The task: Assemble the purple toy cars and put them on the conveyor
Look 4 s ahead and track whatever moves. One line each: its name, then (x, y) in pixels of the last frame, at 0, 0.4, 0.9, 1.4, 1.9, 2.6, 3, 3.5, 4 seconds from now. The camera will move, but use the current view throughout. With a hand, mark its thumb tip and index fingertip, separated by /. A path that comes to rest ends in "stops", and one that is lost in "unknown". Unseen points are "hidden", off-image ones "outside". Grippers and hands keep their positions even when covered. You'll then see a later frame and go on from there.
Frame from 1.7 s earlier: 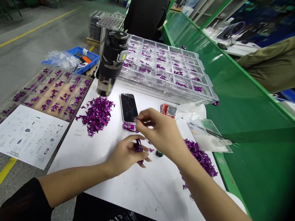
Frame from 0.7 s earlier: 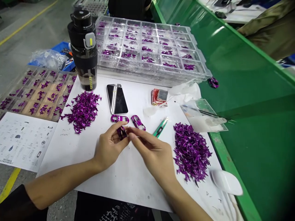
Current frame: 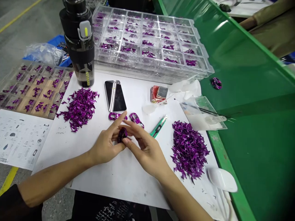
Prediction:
purple toy car body: (122, 134) (124, 138) (126, 144) (127, 143) (125, 141) (125, 142) (126, 142) (123, 139) (138, 153)
thin metal needle tool: hidden hidden hidden (143, 138) (145, 135) (242, 127) (248, 120) hidden hidden
left hand: (129, 141)/(125, 112) (133, 143)/(129, 125) (124, 145)/(134, 138) (124, 145)/(134, 137) (128, 145)/(131, 137) (127, 145)/(130, 141) (126, 144)/(131, 140) (129, 142)/(133, 130) (141, 162)/(140, 143)
right hand: (124, 137)/(122, 123) (156, 131)/(151, 123) outside (152, 134)/(154, 127) (157, 135)/(164, 128) (273, 134)/(290, 129) (294, 115)/(287, 113) (201, 188)/(193, 180) (204, 191)/(188, 185)

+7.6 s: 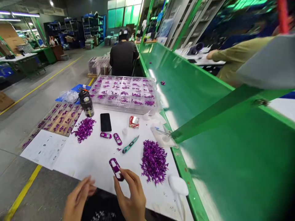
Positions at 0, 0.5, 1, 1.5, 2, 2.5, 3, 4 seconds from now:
purple toy car body: (116, 169) (107, 147) (111, 139) (111, 137) (110, 137) (110, 137) (110, 139) (111, 141)
small white glue bottle: (125, 132) (125, 132) (133, 139) (125, 149) (125, 148) (135, 146) (125, 128) (125, 128)
left hand: (90, 178)/(92, 169) (113, 142)/(112, 139) (114, 137)/(114, 133) (115, 138)/(114, 133) (114, 138)/(114, 132) (115, 138)/(114, 133) (114, 137)/(114, 134) (116, 140)/(115, 135)
right hand: (119, 179)/(121, 170) (124, 134)/(127, 133) (127, 130)/(128, 134) (120, 140)/(121, 146) (120, 139)/(120, 145) (135, 134)/(131, 134) (131, 137)/(132, 136) (145, 162)/(144, 161)

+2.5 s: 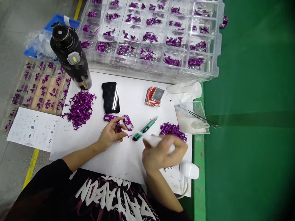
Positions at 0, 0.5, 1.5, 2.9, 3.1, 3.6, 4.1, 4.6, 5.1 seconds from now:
purple toy car body: (118, 128) (120, 131) (121, 134) (119, 131) (119, 130) (122, 134) (124, 143) (123, 147) (120, 141)
small white glue bottle: (159, 143) (139, 106) stops
left hand: (128, 133)/(124, 118) (127, 133)/(125, 121) (130, 136)/(126, 123) (119, 121)/(121, 121) (120, 122)/(121, 121) (122, 127)/(123, 126) (128, 143)/(133, 139) (127, 158)/(132, 147) (126, 150)/(130, 140)
right hand: (166, 132)/(154, 125) (151, 126)/(152, 122) (166, 157)/(162, 153) (124, 130)/(120, 122) (118, 131)/(119, 123) (120, 130)/(118, 129) (115, 106)/(119, 99) (111, 104)/(119, 97) (135, 109)/(134, 114)

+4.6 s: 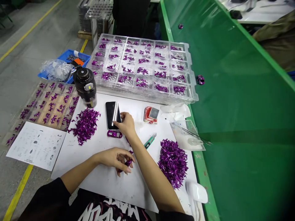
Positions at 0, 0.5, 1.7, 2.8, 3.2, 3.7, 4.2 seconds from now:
purple toy car body: (127, 163) (124, 157) (119, 140) (120, 141) (121, 144) hidden hidden
small white glue bottle: (139, 121) (139, 121) (145, 162) (138, 122) (135, 121) stops
left hand: (132, 174)/(135, 164) (130, 166)/(133, 156) (128, 146)/(123, 134) (126, 144)/(124, 135) (129, 149)/(128, 140) unknown
right hand: (114, 121)/(120, 115) (136, 126)/(135, 131) (139, 153)/(139, 162) (137, 124)/(141, 121) (133, 122)/(135, 124) (106, 116)/(118, 109) (104, 113)/(102, 114)

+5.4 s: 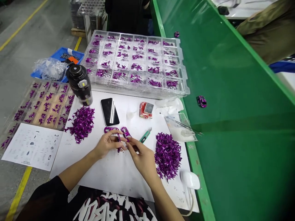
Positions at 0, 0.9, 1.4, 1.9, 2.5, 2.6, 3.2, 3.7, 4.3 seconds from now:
thin metal needle tool: hidden hidden hidden (184, 128) (155, 137) (136, 139) (133, 138) (130, 137) (209, 135)
left hand: (123, 144)/(122, 134) (125, 146)/(123, 134) (125, 151)/(124, 130) (122, 147)/(124, 140) (120, 146)/(124, 140) (120, 146)/(124, 139) (122, 145)/(123, 139) stops
right hand: (127, 143)/(126, 139) (121, 143)/(120, 142) (121, 147)/(120, 139) (192, 132)/(194, 127) (177, 138)/(181, 132) (148, 134)/(149, 130) (140, 136)/(141, 131) (135, 136)/(136, 132) (241, 145)/(241, 147)

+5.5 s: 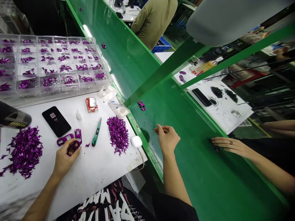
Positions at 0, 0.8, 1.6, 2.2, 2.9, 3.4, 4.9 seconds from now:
purple toy car body: (74, 147) (74, 147) (75, 147) (74, 148) (75, 150) (77, 152) (129, 140)
thin metal needle tool: (152, 125) (148, 127) (151, 131) (154, 134) (129, 108) (123, 106) hidden
left hand: (80, 147)/(77, 141) (81, 147)/(78, 141) (81, 147)/(77, 141) (81, 147)/(78, 141) (81, 149)/(80, 142) (75, 155)/(79, 144) (85, 153)/(90, 144)
right hand: (159, 123)/(159, 128) (155, 135)/(151, 134) (156, 136)/(153, 137) (161, 139)/(157, 139) (135, 110)/(134, 110) (131, 107)/(130, 106) (126, 141)/(129, 137)

